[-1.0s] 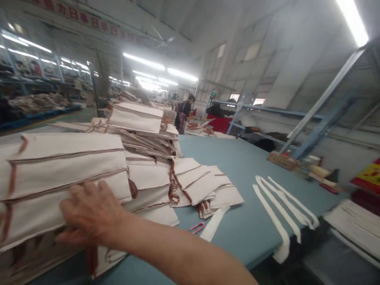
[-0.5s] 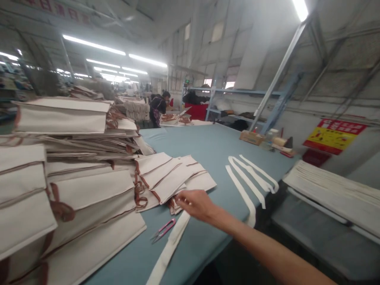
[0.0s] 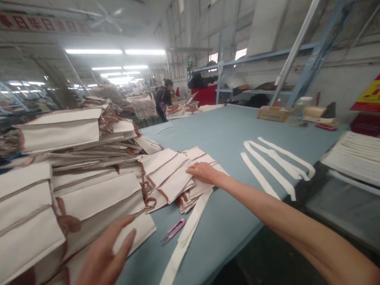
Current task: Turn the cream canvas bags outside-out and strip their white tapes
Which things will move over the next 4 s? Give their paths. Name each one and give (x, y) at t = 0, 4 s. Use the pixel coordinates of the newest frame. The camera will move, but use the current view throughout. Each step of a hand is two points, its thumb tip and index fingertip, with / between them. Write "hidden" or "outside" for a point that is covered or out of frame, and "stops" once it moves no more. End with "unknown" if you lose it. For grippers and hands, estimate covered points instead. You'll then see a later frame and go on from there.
cream canvas bag with brown lining: (169, 174) outside

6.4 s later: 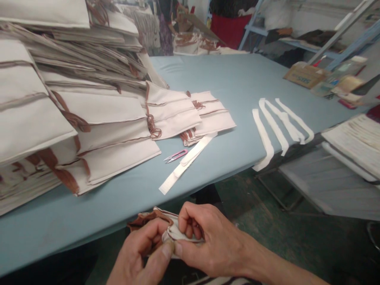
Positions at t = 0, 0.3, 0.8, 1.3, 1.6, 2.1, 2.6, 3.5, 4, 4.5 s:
cream canvas bag with brown lining: (175, 231) (177, 233) (184, 243) (177, 243) (171, 242) (178, 238) (178, 235) (172, 251) (184, 241) (184, 226)
right hand: (173, 250)/(187, 238) (174, 244)/(187, 237) (174, 250)/(189, 240) (175, 239)/(185, 241) (171, 242)/(180, 244) (171, 231)/(182, 238) (191, 251)/(192, 239) (191, 279)/(185, 261) (171, 239)/(168, 220) (195, 164)/(194, 159)

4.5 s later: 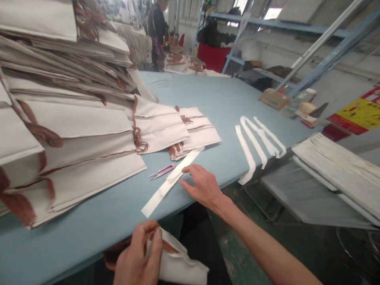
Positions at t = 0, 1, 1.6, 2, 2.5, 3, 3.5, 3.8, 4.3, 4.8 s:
cream canvas bag with brown lining: (169, 257) (175, 247) (177, 236) (179, 226) (182, 228) (182, 226) (185, 228) (176, 254) (194, 275) outside
white tape strip: (185, 162) (189, 162) (188, 160) (188, 159) (208, 145) (218, 139) (239, 124) (194, 191) (181, 243) (166, 250)
left hand: (159, 227)/(160, 219) (167, 214)/(168, 207) (175, 200)/(174, 185) (178, 194)/(176, 182) (174, 196)/(177, 182) (173, 195)/(175, 182) (173, 197)/(173, 190) (161, 208)/(163, 219) (191, 232)/(179, 197) (177, 241)/(179, 237)
right hand: (183, 181)/(182, 175) (175, 178)/(173, 182) (177, 173)/(177, 178) (180, 163)/(183, 169) (219, 120)/(218, 122) unknown

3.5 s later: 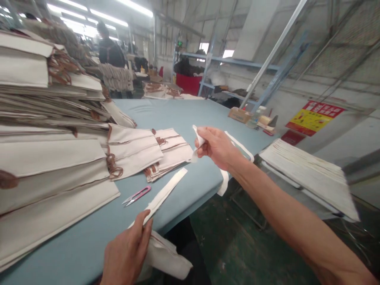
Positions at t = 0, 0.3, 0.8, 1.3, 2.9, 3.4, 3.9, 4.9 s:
cream canvas bag with brown lining: (160, 257) outside outside outside outside outside outside hidden
white tape strip: (198, 145) (109, 244) outside outside outside outside outside outside
left hand: (147, 223)/(149, 215) (128, 237)/(133, 250) (158, 257)/(151, 222) (138, 270)/(148, 267) unknown
right hand: (191, 124)/(197, 138) (115, 183)/(143, 194) (121, 223)/(144, 227) (156, 241)/(164, 257) (136, 278)/outside (132, 284)/outside outside outside

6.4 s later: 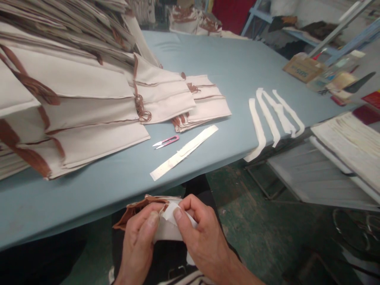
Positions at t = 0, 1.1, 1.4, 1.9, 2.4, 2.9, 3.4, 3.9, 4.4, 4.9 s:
cream canvas bag with brown lining: (166, 226) (163, 225) (165, 224) (164, 250) outside (148, 275) (151, 271) (154, 274) (146, 278) (148, 274)
white tape strip: (180, 219) (174, 219) (171, 221) (163, 261) outside (137, 280) (136, 274) (143, 279) (136, 278) (137, 280)
left hand: (161, 210)/(169, 214) (164, 207)/(165, 216) (162, 205)/(162, 216) (150, 214)/(152, 224) (132, 244)/(129, 266) (131, 231)/(126, 252) (134, 220)/(125, 241) (139, 224)/(129, 246) (121, 228)/(122, 241) (109, 249)/(135, 225)
right hand: (173, 211)/(180, 223) (165, 208)/(171, 220) (167, 213)/(173, 225) (184, 239)/(188, 228) (139, 237)/(132, 243) (140, 211)/(149, 223) (148, 211)/(143, 222) (150, 225)/(147, 225) (135, 230)/(137, 233) (138, 227)/(142, 231)

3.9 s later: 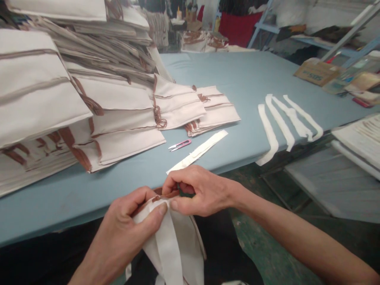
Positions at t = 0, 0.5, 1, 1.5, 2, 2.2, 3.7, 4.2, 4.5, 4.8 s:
cream canvas bag with brown lining: (177, 241) (170, 245) (172, 240) (185, 238) (187, 244) (186, 241) (184, 234) (185, 232) (198, 231) (211, 233)
white tape strip: (168, 244) (163, 243) (164, 242) (174, 238) (196, 247) (189, 246) (201, 256) hidden hidden hidden
left hand: (164, 203)/(156, 221) (151, 204)/(150, 216) (143, 217)/(161, 202) (150, 211)/(172, 206) (163, 207)/(167, 220) (171, 214)/(166, 234) (178, 238)/(161, 259) unknown
right hand: (172, 205)/(170, 204) (160, 209)/(162, 210) (163, 205)/(166, 209) (159, 200)/(177, 206) (174, 213)/(189, 215) (175, 217)/(188, 221) (193, 235)/(198, 251) (197, 236)/(200, 213) (222, 211)/(225, 213) (212, 207)/(230, 213)

